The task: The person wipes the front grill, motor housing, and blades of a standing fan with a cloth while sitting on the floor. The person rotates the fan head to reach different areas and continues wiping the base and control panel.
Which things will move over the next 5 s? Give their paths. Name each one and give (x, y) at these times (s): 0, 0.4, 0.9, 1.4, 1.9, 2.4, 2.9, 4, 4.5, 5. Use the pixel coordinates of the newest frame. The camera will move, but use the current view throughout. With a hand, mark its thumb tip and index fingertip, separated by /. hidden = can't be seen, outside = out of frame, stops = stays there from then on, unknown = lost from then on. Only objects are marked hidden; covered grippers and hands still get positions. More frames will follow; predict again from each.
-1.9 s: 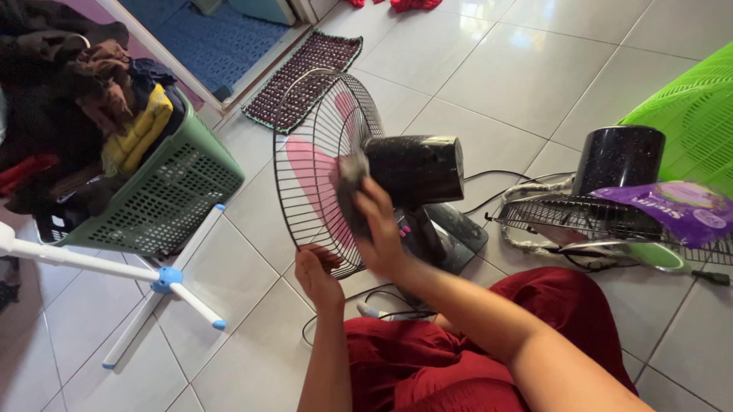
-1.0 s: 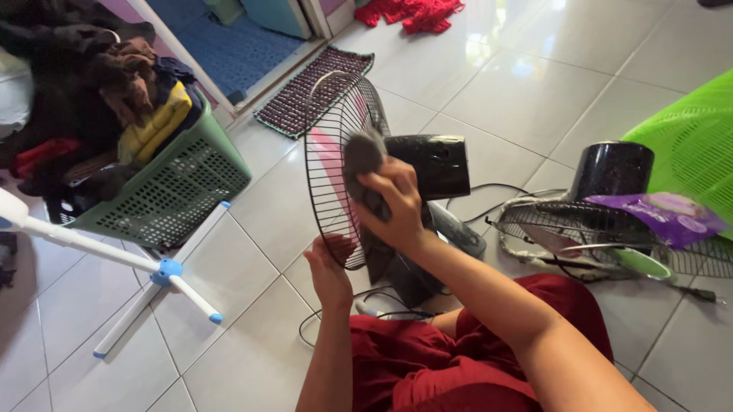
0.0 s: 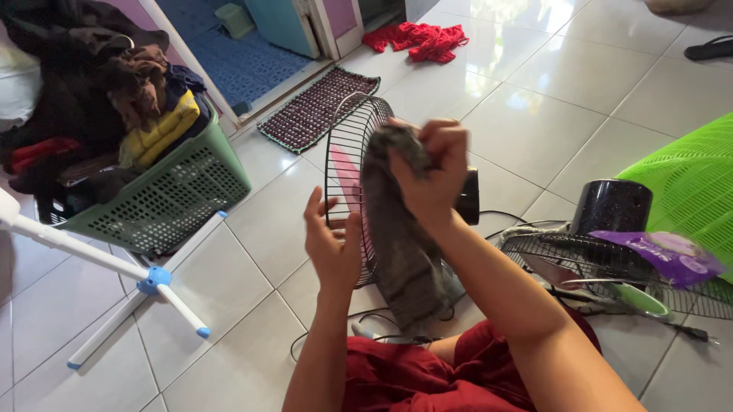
black fan with pink blades: (395, 206) (400, 202) (396, 193) (406, 190) (402, 180) (398, 177) (401, 177) (403, 204) stops
dark grey cloth: (401, 217) (374, 186) (373, 113) (371, 76) (411, 165) (427, 176) hidden (417, 236) (411, 245) (407, 259)
left hand: (355, 216)/(316, 192) (365, 213)/(320, 190) (340, 207)/(319, 189) (331, 208)/(315, 190) (323, 211)/(308, 194) (320, 209)/(306, 194) (325, 210)/(310, 196) (366, 273)/(373, 269) (368, 275)/(376, 270) (374, 277)/(381, 273)
right hand: (382, 151)/(417, 143) (331, 135)/(323, 125) (365, 145)/(364, 128) (378, 98)/(369, 77) (432, 173)/(416, 160) (427, 194)/(420, 190) (405, 197)/(395, 191) (420, 235)/(411, 226) (432, 234)/(413, 224) (418, 252)/(389, 250)

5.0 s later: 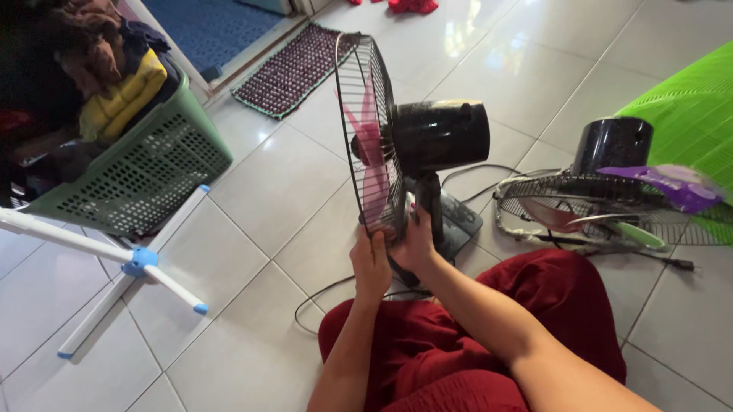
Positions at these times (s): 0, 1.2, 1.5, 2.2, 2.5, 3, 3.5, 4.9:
dark grey cloth: (407, 212) (366, 40) (388, 114) (424, 273) (396, 225) (346, 146) (375, 36) (407, 91)
left hand: (378, 230)/(385, 225) (352, 233)/(377, 230) (361, 236)/(380, 228) (409, 271)/(398, 253) (392, 233)/(377, 225) (323, 187)/(331, 180) (333, 197)/(345, 202) (348, 196)/(360, 201)
right hand: (417, 204)/(388, 204) (364, 66)/(368, 63) (380, 146)/(378, 131) (419, 271)/(404, 249) (402, 260)/(411, 207) (345, 185)/(344, 162) (380, 30)/(382, 20) (398, 120)/(389, 100)

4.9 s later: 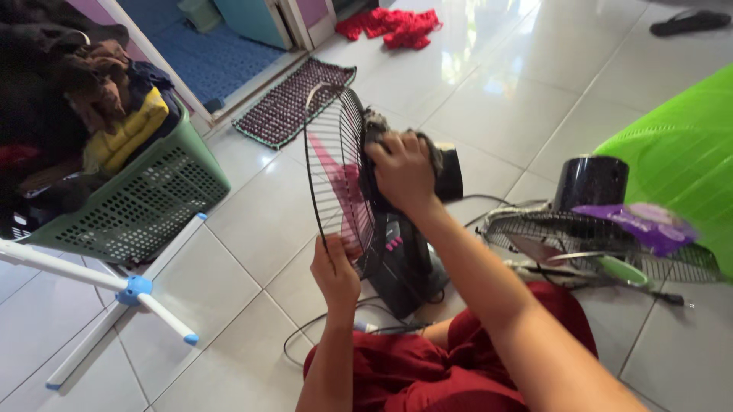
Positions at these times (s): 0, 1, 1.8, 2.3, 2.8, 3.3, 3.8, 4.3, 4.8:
black fan with pink blades: (380, 195) (389, 192) (388, 195) (398, 201) stops
dark grey cloth: (387, 137) hidden (417, 221) (437, 235) (428, 250) (411, 282) (451, 254) (451, 277) (460, 270)
left hand: (331, 236)/(344, 240) (334, 236)/(348, 241) (362, 253)/(369, 248) (366, 276)/(358, 267) (358, 280)/(349, 276) (357, 278)/(346, 272) stops
right hand: (380, 163)/(371, 145) (428, 196)/(422, 190) (403, 220)/(424, 206) (418, 259)/(411, 243) (402, 261)/(395, 253) (389, 292)/(387, 284) (455, 213)/(442, 220) (445, 262)/(443, 257) (441, 299)/(443, 283)

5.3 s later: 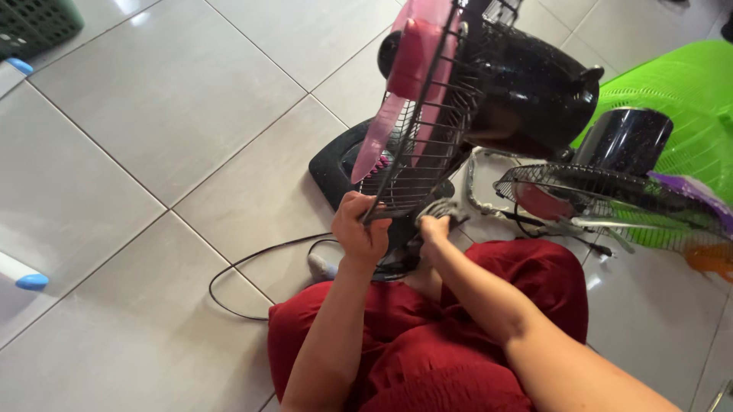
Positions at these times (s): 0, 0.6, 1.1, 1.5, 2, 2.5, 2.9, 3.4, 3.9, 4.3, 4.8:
black fan with pink blades: (464, 103) (469, 97) (474, 97) (470, 93) (468, 96) (463, 112) (472, 104) (477, 113) (474, 116) (491, 97) (547, 105)
dark grey cloth: (438, 213) (390, 199) (337, 184) (422, 230) (435, 213) (449, 194) (426, 199) (481, 186) outside (420, 210) outside
left hand: (391, 214)/(374, 201) (393, 211)/(378, 206) (389, 216)/(375, 203) (389, 209)/(376, 204) (376, 210)/(370, 209) (377, 215)/(379, 201) (393, 219)/(388, 201) (385, 216)/(393, 204) (387, 221)/(397, 214) (323, 206)/(367, 163) (461, 88)/(433, 34)
right hand: (425, 215)/(438, 205) (353, 248)/(354, 240) (338, 227)/(328, 217) (439, 221)/(432, 213) (394, 111)/(393, 112) (452, 154)/(435, 156) (431, 195)/(435, 174) (451, 227)/(448, 198) (473, 34)/outside (405, 228)/(394, 211) (510, 103)/(528, 2)

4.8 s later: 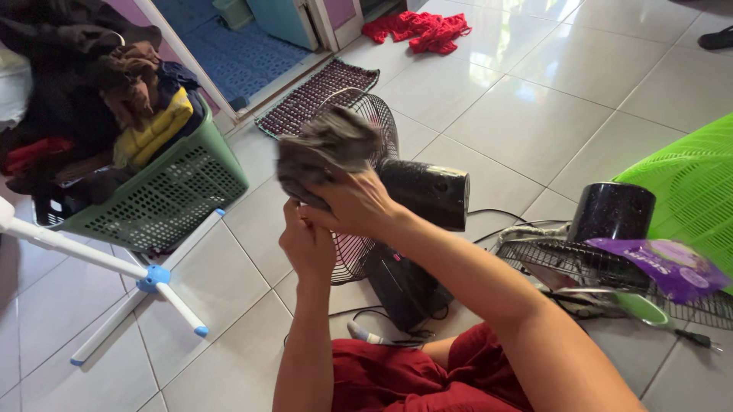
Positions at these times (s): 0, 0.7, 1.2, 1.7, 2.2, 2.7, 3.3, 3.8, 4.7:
black fan with pink blades: (384, 206) (378, 210) (386, 207) (391, 206) (391, 207) (409, 210) (407, 206) (416, 212) (395, 208)
dark grey cloth: (326, 154) (358, 117) (368, 160) (399, 168) (395, 149) (453, 179) (458, 213) (447, 260) (442, 248)
left hand: (317, 208)/(297, 191) (324, 207)/(296, 202) (312, 204)/(293, 203) (308, 207)/(290, 201) (308, 213)/(276, 200) (432, 223)/(425, 182) (424, 247)/(406, 212) (420, 258)/(408, 242) (356, 245)/(321, 235)
right hand: (304, 216)/(297, 181) (377, 97)/(385, 98) (377, 170)/(367, 159) (406, 164)/(396, 158) (392, 177)/(392, 166) (456, 195)/(456, 182) (427, 244)/(427, 232) (447, 227)/(435, 226) (411, 235)/(408, 224)

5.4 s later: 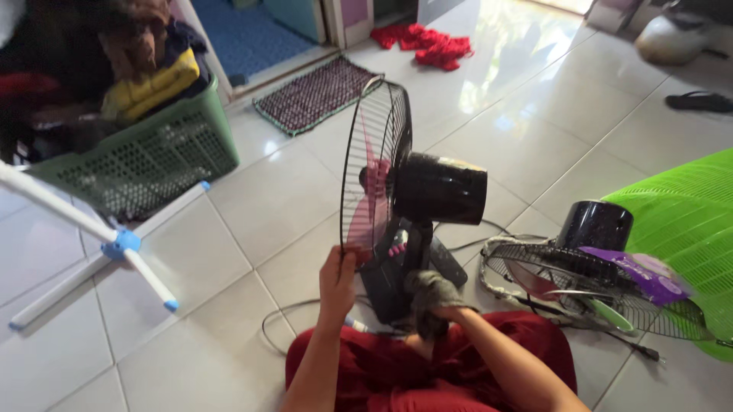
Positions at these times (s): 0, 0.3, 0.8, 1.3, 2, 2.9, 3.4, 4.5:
black fan with pink blades: (404, 200) (402, 208) (394, 207) (386, 218) (399, 206) (399, 206) (404, 201) (400, 210)
dark grey cloth: (431, 298) (456, 160) (399, 229) (378, 128) (400, 295) (382, 277) (333, 147) (387, 251)
left hand: (350, 253)/(359, 249) (355, 259)/(363, 253) (351, 258)/(357, 252) (351, 261)/(357, 254) (369, 303)/(352, 276) (365, 279)/(366, 252) (346, 217)/(346, 221) (345, 220)/(344, 220)
right hand: (412, 284)/(410, 264) (432, 157)/(443, 130) (374, 257)/(379, 229) (349, 128)/(343, 118) (384, 317)/(374, 300) (388, 277)/(392, 252) (343, 172)/(335, 144) (387, 262)/(392, 242)

